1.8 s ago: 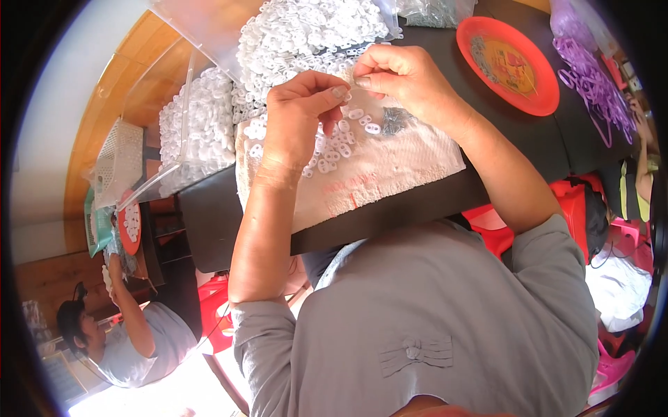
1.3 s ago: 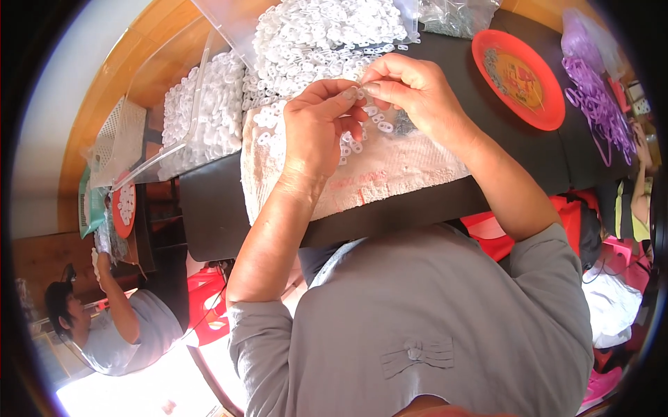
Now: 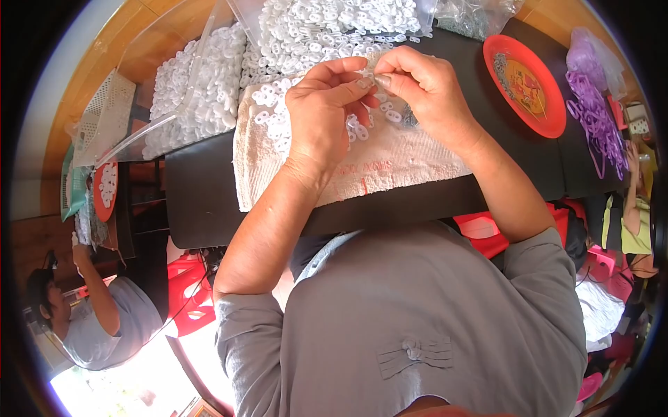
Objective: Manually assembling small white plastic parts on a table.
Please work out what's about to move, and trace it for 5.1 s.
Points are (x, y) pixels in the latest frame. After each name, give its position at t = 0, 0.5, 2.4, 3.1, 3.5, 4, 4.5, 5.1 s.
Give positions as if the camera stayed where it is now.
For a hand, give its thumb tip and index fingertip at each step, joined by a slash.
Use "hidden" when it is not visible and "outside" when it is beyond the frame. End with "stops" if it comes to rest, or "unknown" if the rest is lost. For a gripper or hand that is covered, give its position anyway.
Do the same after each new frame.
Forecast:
small white plastic part: (368, 78) (368, 78) (364, 82) (370, 82) (372, 81) (367, 85) (353, 75) (352, 73)
left hand: (363, 80)/(362, 69) (366, 83)/(360, 61) (360, 84)/(359, 83) (365, 84)/(365, 84) (368, 86)/(369, 85) (365, 83)/(363, 89) (349, 74)/(351, 77) (348, 75)/(349, 75)
right hand: (387, 76)/(385, 75) (382, 79)/(380, 81) (374, 80)/(369, 83) (383, 79)/(380, 81) (383, 78)/(384, 82) (373, 80)/(370, 86) (389, 83)/(387, 79) (395, 69)/(392, 66)

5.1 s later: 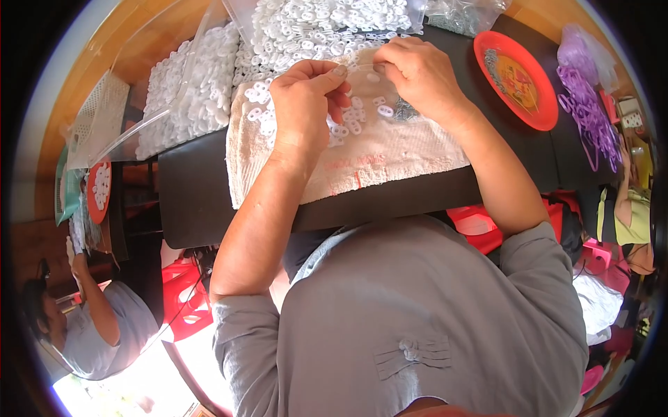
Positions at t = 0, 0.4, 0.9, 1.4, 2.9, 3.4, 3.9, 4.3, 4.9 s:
small white plastic part: (343, 69) (345, 70) (357, 76) (357, 76) (373, 91) (368, 93) hidden hidden hidden
left hand: (340, 71)/(340, 71) (343, 72)/(342, 72) (351, 74)/(352, 76) (352, 75)/(352, 77) (386, 101)/(367, 85) (392, 100)/(372, 84) (114, 45)/(111, 43) (343, 89)/(347, 80) (365, 115)/(366, 110)
right hand: (386, 65)/(383, 62) (387, 68)/(386, 65) (374, 78)/(378, 74) (380, 64)/(380, 66) (378, 78)/(381, 95) (375, 80)/(384, 100) (411, 31)/(417, 49) (398, 38)/(404, 51) (389, 52)/(393, 54)

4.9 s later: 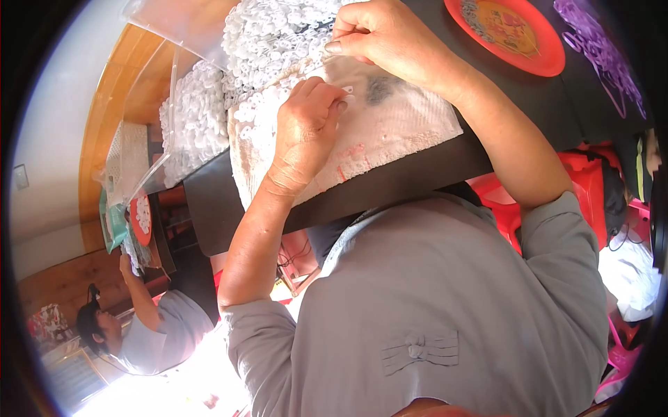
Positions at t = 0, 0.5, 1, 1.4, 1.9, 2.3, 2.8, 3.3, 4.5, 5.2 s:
small white plastic part: hidden hidden hidden hidden hidden (328, 66) (326, 72) (316, 71) (314, 66) (318, 76)
left hand: (342, 107)/(340, 103) (345, 106)/(344, 103) (320, 70)/(326, 73) (309, 66)/(323, 67) (346, 91)/(344, 89) (326, 65)/(322, 58) (328, 74)/(324, 73) (308, 70)/(311, 70) (301, 68)/(315, 69) (310, 71)/(315, 74)
right hand: (336, 41)/(343, 41) (335, 52)/(341, 51) (327, 60)/(332, 60) (326, 61)/(324, 57) (326, 37)/(331, 36) (327, 50)/(329, 53) (325, 63)/(328, 64) (328, 63)/(330, 63) (332, 54)/(326, 52) (333, 65)/(327, 61)

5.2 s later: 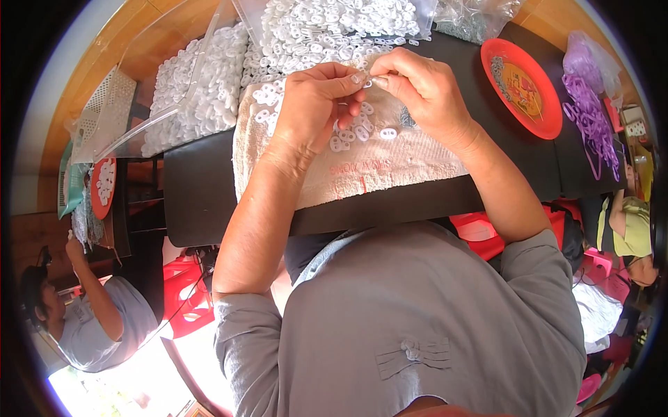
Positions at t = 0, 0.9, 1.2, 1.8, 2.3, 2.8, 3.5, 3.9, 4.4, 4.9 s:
small white plastic part: (366, 82) (372, 73) (365, 78) (349, 68) (369, 81) (372, 85) (382, 87) (386, 91) (384, 99) (380, 103)
white oval plastic cap: (388, 133) (388, 133) (388, 133) (391, 102) (393, 70) (387, 75) (387, 80) (388, 81) (386, 94) (381, 100)
left hand: (361, 75)/(362, 80) (366, 74)/(366, 72) (362, 76)/(362, 80) (343, 65)/(343, 68) (359, 74)/(358, 76) (362, 78)/(360, 79) (389, 91)/(381, 71) (395, 101)/(383, 76) (404, 109)/(385, 89) (395, 113)/(376, 99)
right hand: (386, 77)/(383, 71) (386, 73)/(384, 76) (376, 77)/(373, 81) (396, 132)/(396, 131) (395, 66)/(394, 72) (389, 69)/(391, 75) (390, 71)/(391, 85) (395, 73)/(399, 88) (391, 88)/(390, 101) (388, 95)/(386, 106)

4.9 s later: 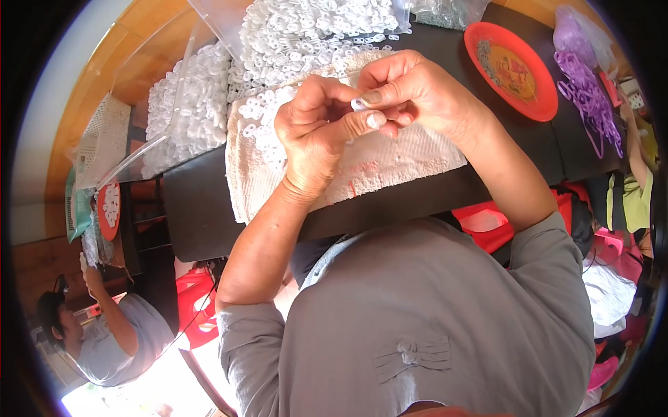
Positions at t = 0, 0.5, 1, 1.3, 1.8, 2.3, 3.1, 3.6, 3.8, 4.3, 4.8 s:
small white plastic part: (358, 106) (355, 98) hidden hidden hidden hidden (365, 96) (117, 73) hidden hidden hidden
white oval plastic cap: (357, 103) (355, 95) hidden hidden hidden (372, 78) (363, 93) (117, 70) hidden hidden hidden
left hand: (375, 114)/(354, 103) (373, 108)/(351, 92) (327, 75)/(316, 63) (335, 71)/(326, 62) (328, 68)/(322, 59) (363, 101)/(361, 76) (367, 107)/(363, 92) (135, 66)/(126, 69) (161, 81)/(151, 77) (328, 147)/(333, 132) (362, 134)/(361, 126)
right hand: (365, 97)/(366, 107) (363, 93)/(364, 101) (375, 91)/(380, 89) (381, 89)/(377, 86) (370, 90)/(363, 86) (376, 78)/(376, 85) (373, 89)/(378, 102) (398, 45)/(391, 59) (387, 75)/(389, 77) (398, 111)/(396, 106) (397, 101)/(397, 98)

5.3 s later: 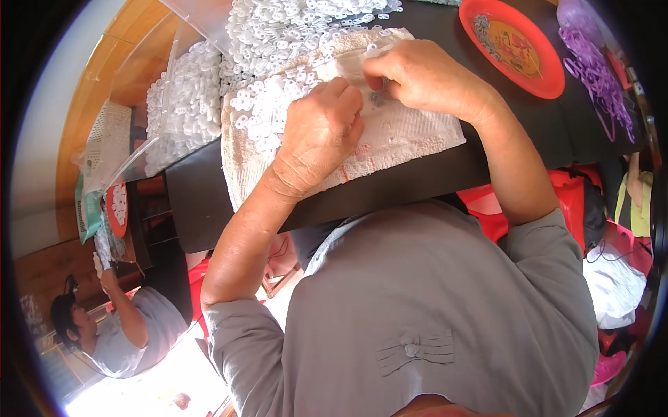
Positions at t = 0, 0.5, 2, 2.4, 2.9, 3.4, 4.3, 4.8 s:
small white plastic part: hidden (362, 100) (339, 78) (350, 88) (349, 92) (344, 82) (343, 79) (317, 66)
left hand: (353, 116)/(353, 112) (358, 102)/(357, 98) (335, 78)/(336, 69) (349, 85)/(349, 72) (346, 94)/(351, 77) (341, 87)/(346, 72) (342, 78)/(344, 72) (318, 69)/(316, 60)
right hand: (389, 86)/(385, 81) (389, 79)/(386, 74) (392, 90)/(387, 83) (396, 88)/(395, 82) (406, 86)/(395, 84) (398, 91)/(394, 89) (369, 76)/(369, 75) (361, 53)/(361, 50)

